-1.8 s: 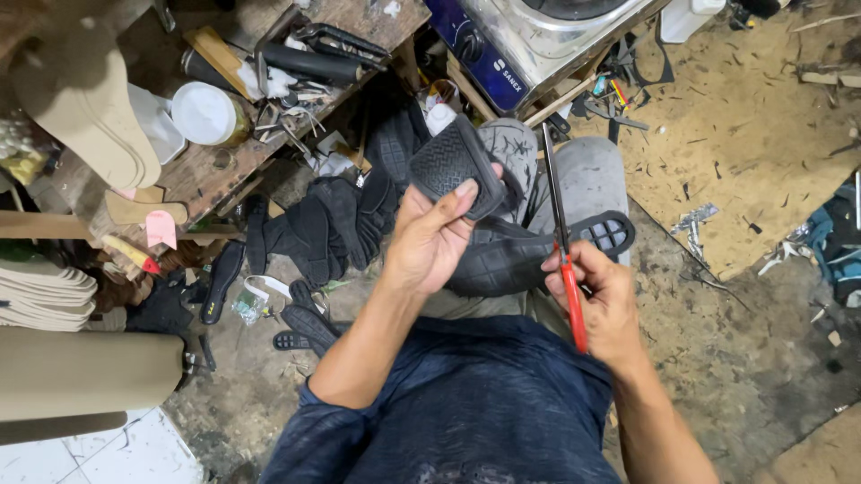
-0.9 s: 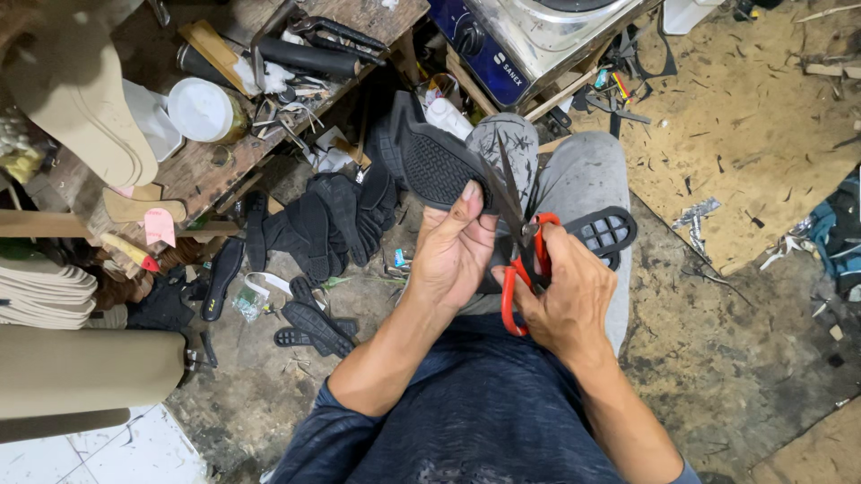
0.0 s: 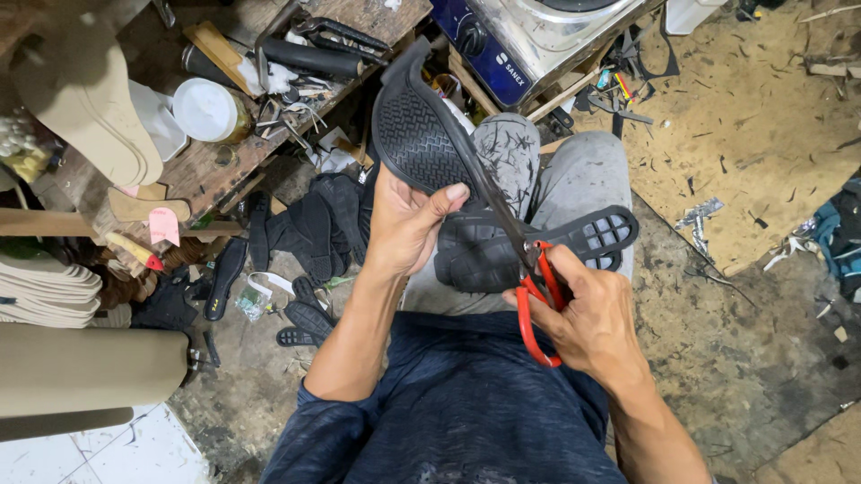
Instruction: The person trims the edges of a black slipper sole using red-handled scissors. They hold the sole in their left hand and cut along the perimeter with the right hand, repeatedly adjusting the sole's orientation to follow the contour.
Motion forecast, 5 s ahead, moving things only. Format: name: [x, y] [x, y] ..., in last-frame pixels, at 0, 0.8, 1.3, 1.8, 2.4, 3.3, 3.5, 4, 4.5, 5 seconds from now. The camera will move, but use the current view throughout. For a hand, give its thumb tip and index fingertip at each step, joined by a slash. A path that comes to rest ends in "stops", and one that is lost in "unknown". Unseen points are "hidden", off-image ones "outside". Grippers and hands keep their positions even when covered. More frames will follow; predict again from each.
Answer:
red-handled scissors: [526, 255] [526, 260] [528, 259] [547, 268] [529, 281] [522, 307] [513, 307] [498, 291] [496, 279] [495, 278]
black slipper sole: [414, 124] [417, 132] [424, 135] [411, 130] [403, 124] [352, 135] [344, 133] [336, 127] [347, 121] [344, 112]
left hand: [460, 187]/[433, 130] [467, 213]/[436, 143] [470, 225]/[443, 150] [415, 178]/[418, 145] [414, 172]/[415, 135] [392, 190]/[379, 139] [392, 199]/[352, 117] [386, 190]/[351, 108] [404, 196]/[368, 126] [398, 202]/[365, 120]
right hand: [506, 292]/[540, 274] [505, 301]/[540, 274] [509, 295]/[546, 279] [526, 296]/[549, 298] [509, 310]/[535, 299] [504, 339]/[524, 315] [492, 349]/[524, 311] [475, 331]/[520, 301] [472, 320]/[512, 293] [470, 319]/[506, 287]

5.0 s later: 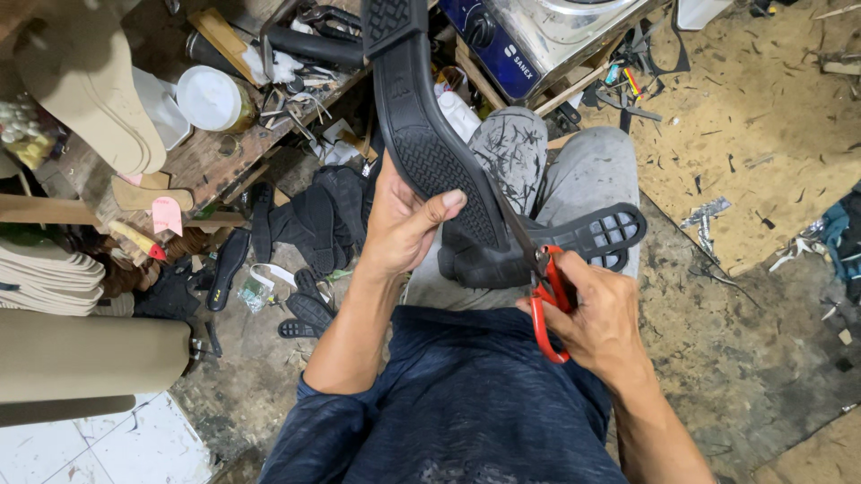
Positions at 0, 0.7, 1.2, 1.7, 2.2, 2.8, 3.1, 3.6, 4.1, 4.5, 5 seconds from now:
red-handled scissors: [540, 265] [527, 281] [520, 287] [524, 276] [492, 267] [489, 273] [474, 265] [480, 246] [567, 231] [559, 229] [555, 227]
black slipper sole: [414, 118] [399, 144] [385, 145] [377, 126] [289, 76] [288, 103] [295, 132] [331, 165] [282, 176] [326, 195] [272, 199]
left hand: [460, 198]/[429, 125] [444, 207]/[424, 137] [433, 215]/[417, 147] [410, 170]/[396, 106] [376, 153]/[359, 78] [340, 156]/[365, 106] [366, 170]/[353, 89] [386, 191]/[374, 112] [287, 172]/[290, 151] [326, 171]/[332, 158] [516, 268]/[523, 217]
right hand: [517, 301]/[549, 272] [507, 320]/[538, 290] [497, 326]/[527, 304] [507, 310]/[523, 292] [471, 311]/[505, 290] [475, 305]/[489, 293] [456, 310]/[483, 270] [470, 290]/[498, 248] [545, 252]/[553, 246] [541, 251]/[546, 248] [536, 241]/[538, 240]

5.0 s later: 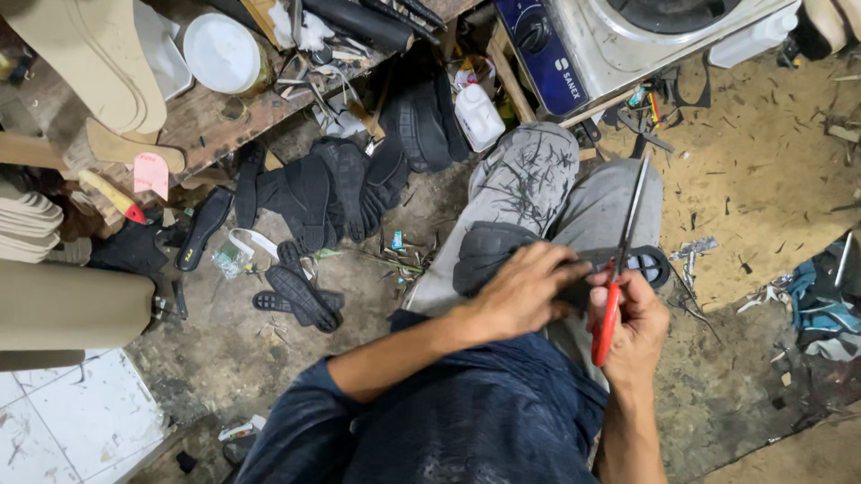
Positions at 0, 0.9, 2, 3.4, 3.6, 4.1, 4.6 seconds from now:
red-handled scissors: [616, 276] [568, 303] [545, 324] [551, 332] [552, 317] [561, 347] [563, 324]
black slipper sole: [554, 266] [485, 169] [457, 179] [497, 228] [506, 248] [497, 249] [519, 286]
left hand: [566, 306]/[584, 260] [487, 201]/[471, 134] [466, 210]/[436, 146] [496, 246]/[492, 196] [500, 262]/[491, 215] [487, 234]/[458, 178] [510, 266]/[493, 213]
right hand: [596, 286]/[595, 284] [552, 328]/[561, 309] [530, 355]/[552, 336] [538, 355]/[544, 343] [546, 340]/[556, 342] [552, 356]/[556, 345] [547, 328]/[568, 331]

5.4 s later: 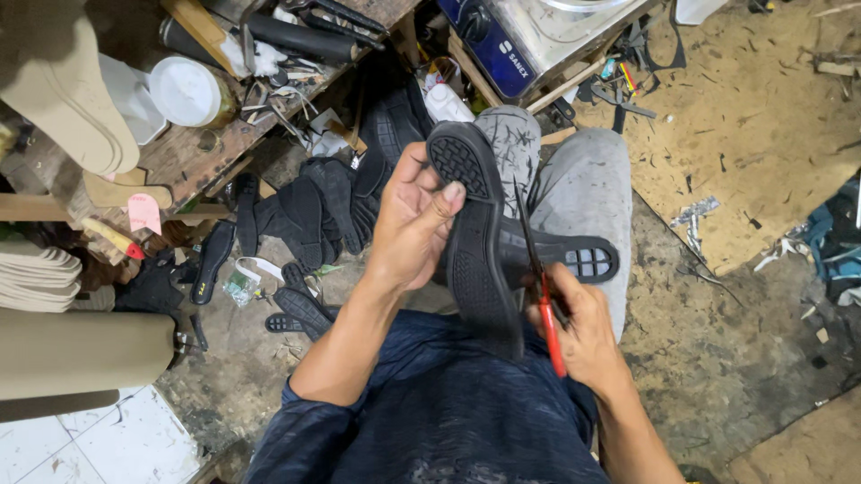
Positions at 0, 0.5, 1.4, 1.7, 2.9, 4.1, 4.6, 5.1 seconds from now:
red-handled scissors: [541, 280] [545, 245] [555, 250] [557, 248] [584, 242] [539, 247] [537, 257] [540, 269]
black slipper sole: [476, 239] [497, 237] [450, 188] [451, 191] [356, 37] [390, 105] [416, 114] [431, 133]
left hand: [459, 188]/[451, 153] [479, 206]/[471, 170] [440, 187]/[444, 150] [442, 192]/[452, 158] [362, 113]/[323, 71] [449, 174]/[407, 98] [465, 194]/[426, 102] [446, 169]/[440, 127]
right hand: [528, 308]/[533, 281] [517, 278]/[563, 251] [538, 291]/[574, 265] [540, 286]/[576, 258] [568, 267]/[586, 258] [513, 286]/[558, 262] [521, 296]/[550, 270] [531, 301]/[546, 282]

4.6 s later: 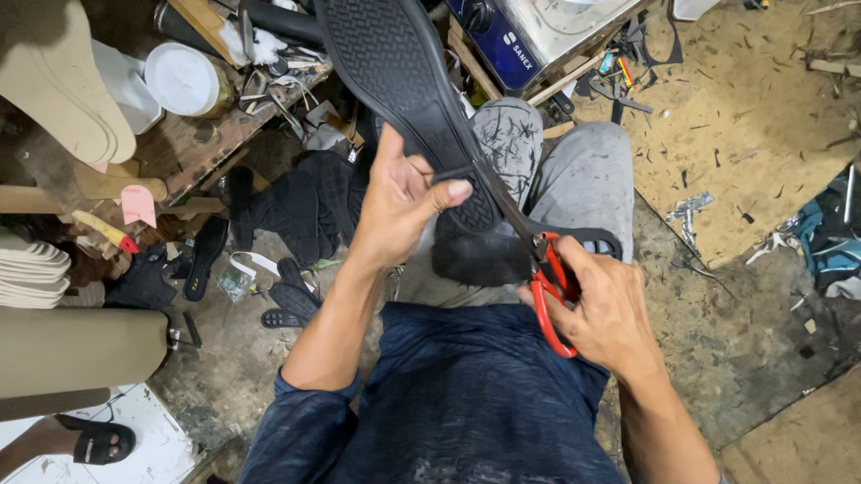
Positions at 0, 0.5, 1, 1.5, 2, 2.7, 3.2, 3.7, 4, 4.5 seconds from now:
black slipper sole: [417, 105] [432, 125] [447, 145] [454, 150] [471, 174] [468, 178] [443, 159] [437, 156] [441, 159] [446, 172]
left hand: [468, 186]/[427, 92] [448, 161]/[441, 118] [476, 195]/[456, 131] [477, 194]/[463, 147] [482, 199]/[462, 138] [477, 205]/[463, 143] [452, 183]/[435, 135] [451, 181]/[432, 138] [456, 186]/[436, 152] [448, 172]/[428, 122]
right hand: [523, 289]/[552, 263] [532, 294]/[547, 275] [534, 275]/[551, 261] [538, 269]/[550, 262] [536, 266]/[551, 248] [535, 265]/[558, 266] [524, 283]/[537, 259] [518, 291]/[533, 270] [521, 281]/[532, 274] [518, 289]/[537, 269]

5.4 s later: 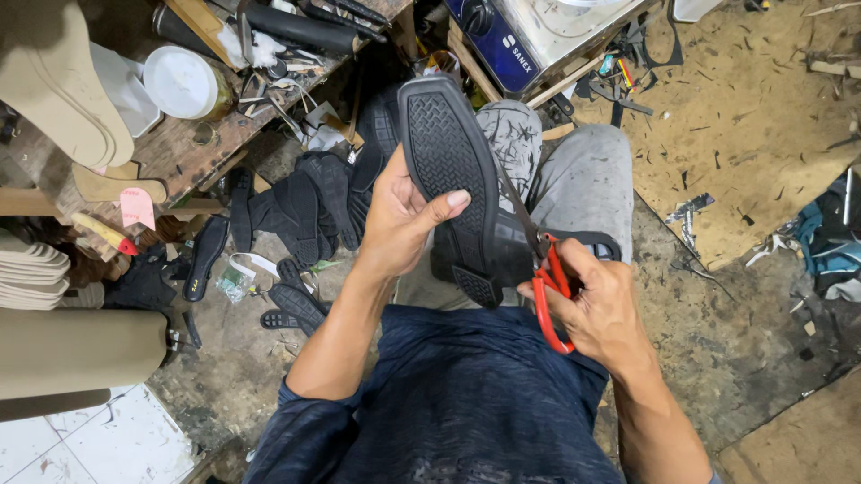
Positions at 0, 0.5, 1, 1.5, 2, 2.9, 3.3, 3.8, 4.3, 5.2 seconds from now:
red-handled scissors: [541, 251] [533, 246] [527, 243] [529, 243] [532, 252] [519, 243] [528, 247] [537, 234] [537, 229] [549, 247]
black slipper sole: [456, 181] [464, 188] [465, 200] [468, 203] [466, 202] [453, 202] [453, 194] [458, 205] [454, 215] [438, 216]
left hand: [464, 199]/[447, 128] [464, 200]/[450, 139] [466, 195]/[456, 153] [467, 197]/[459, 158] [458, 187]/[460, 161] [431, 168]/[422, 136] [427, 166]/[420, 137] [450, 192]/[450, 156] [453, 206]/[460, 176] [444, 217]/[456, 180]
right hand: [521, 284]/[552, 271] [511, 284]/[538, 245] [502, 279]/[538, 248] [505, 278]/[541, 254] [514, 283]/[546, 270] [497, 285]/[534, 252] [506, 282]/[538, 253] [513, 278]/[552, 238] [512, 276]/[556, 240] [538, 297]/[570, 257]

